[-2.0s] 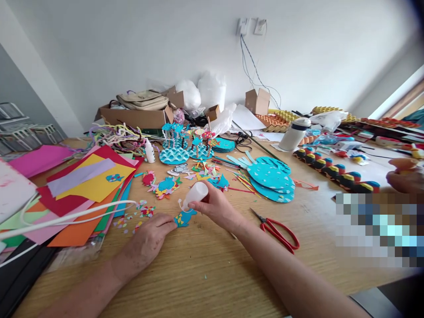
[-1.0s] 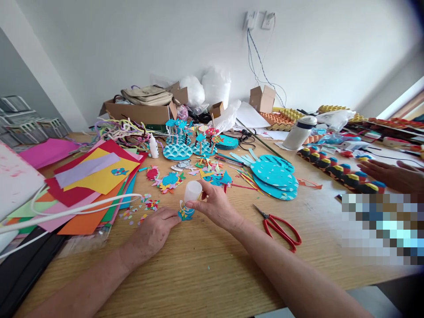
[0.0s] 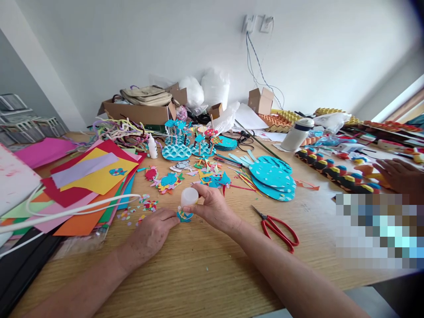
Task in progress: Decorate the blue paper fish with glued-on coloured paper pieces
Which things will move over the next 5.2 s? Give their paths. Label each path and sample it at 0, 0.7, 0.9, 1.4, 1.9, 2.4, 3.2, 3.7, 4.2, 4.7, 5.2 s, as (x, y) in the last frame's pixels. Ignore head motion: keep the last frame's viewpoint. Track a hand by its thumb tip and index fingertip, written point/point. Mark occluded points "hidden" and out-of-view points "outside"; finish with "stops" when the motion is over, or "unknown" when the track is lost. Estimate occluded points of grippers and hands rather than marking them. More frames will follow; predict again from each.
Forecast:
white translucent glue bottle: (189, 200) (196, 191) (195, 192) (192, 194) (193, 194) (193, 194) (195, 193) (191, 195) stops
left hand: (171, 219)/(181, 224) (169, 220)/(183, 222) (171, 221)/(183, 222) (180, 234)/(191, 222) stops
right hand: (184, 206)/(188, 202) (190, 193)/(195, 188) (188, 197)/(195, 192) (185, 204)/(188, 192) (185, 203)/(189, 193) (185, 202)/(192, 195) (189, 198)/(195, 192) (185, 203)/(189, 197) (183, 205)/(189, 200) (183, 204)/(188, 199) (183, 202)/(188, 197)

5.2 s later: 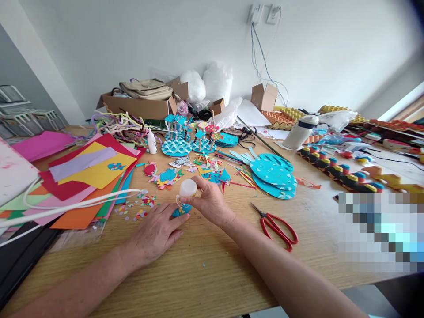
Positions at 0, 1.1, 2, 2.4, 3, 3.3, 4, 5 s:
right hand: (181, 198)/(186, 193) (179, 200)/(186, 191) (183, 195)/(192, 188) (183, 197)/(191, 190) (186, 198)/(191, 195) (183, 198)/(188, 193) (184, 197)/(190, 192) (187, 198)/(195, 192)

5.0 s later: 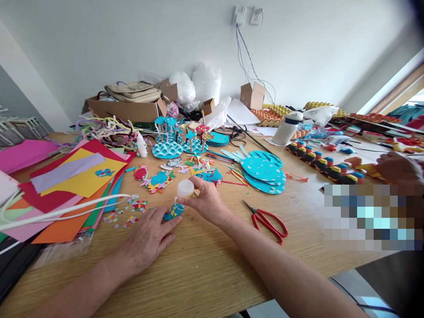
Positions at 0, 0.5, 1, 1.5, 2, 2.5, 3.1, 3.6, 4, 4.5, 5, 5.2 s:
white translucent glue bottle: (184, 192) (184, 192) (181, 195) (184, 192) (184, 193) (183, 191) (185, 191) (184, 193) (182, 194) (184, 192) (195, 179) (204, 174)
right hand: (177, 200)/(186, 194) (177, 201)/(184, 196) (176, 204)/(183, 196) (177, 200)/(185, 194) (177, 203)/(184, 195) (177, 200)/(185, 193) (176, 199)/(185, 194) (176, 202)/(183, 194) (176, 202)/(182, 194) (177, 201)/(184, 194) (188, 185)/(193, 178) (205, 169)/(206, 167)

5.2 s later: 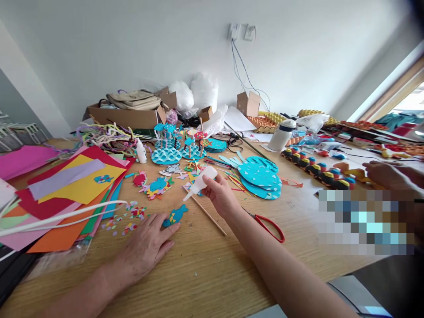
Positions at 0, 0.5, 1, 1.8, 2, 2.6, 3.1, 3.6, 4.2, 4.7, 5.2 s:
white translucent glue bottle: (202, 180) (247, 184) (245, 196) (248, 195) stops
left hand: (168, 238)/(179, 226) (169, 236)/(177, 227) (167, 236)/(174, 226) (162, 224)/(171, 227) stops
right hand: (203, 176)/(204, 173) (252, 178)/(253, 178) (250, 198)/(252, 194) (184, 211)/(179, 216) (181, 210)/(177, 213) (178, 208)/(174, 211) (173, 211)/(172, 211) (173, 211)/(172, 211) (183, 214)/(174, 218) stops

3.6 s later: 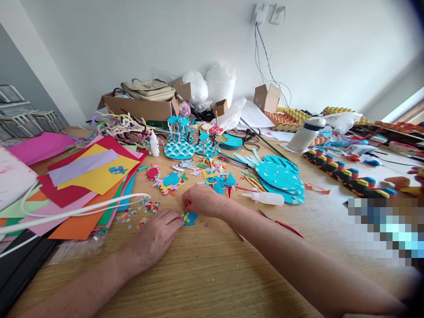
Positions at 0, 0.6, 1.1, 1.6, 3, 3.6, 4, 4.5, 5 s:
left hand: (177, 225)/(185, 226) (176, 225)/(185, 226) (176, 226)/(184, 226) (176, 225)/(185, 227) (180, 213)/(190, 213) stops
right hand: (187, 209)/(185, 208) (199, 214)/(189, 216) (198, 214)/(190, 218) (196, 214)/(190, 217) (208, 217)/(200, 215) (209, 219)/(204, 220) stops

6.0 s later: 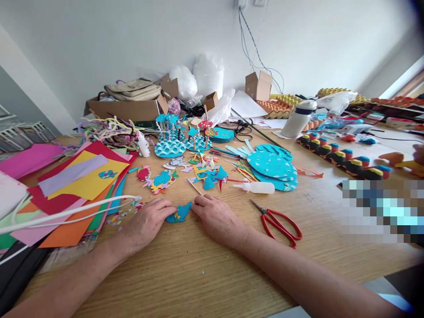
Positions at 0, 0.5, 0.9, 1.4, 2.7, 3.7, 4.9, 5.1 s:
left hand: (165, 212)/(178, 212) (161, 223)/(176, 225) (167, 224)/(177, 223) (167, 225)/(176, 225) (161, 224)/(177, 223) (161, 225)/(177, 223) (133, 200)/(142, 201) (136, 199)/(143, 200)
right hand: (197, 214)/(195, 216) (199, 214)/(192, 212) (188, 216)/(184, 218) (186, 216)/(180, 217) (178, 209)/(180, 205) (177, 210)/(180, 206) (191, 207)/(191, 212) (192, 207)/(191, 212)

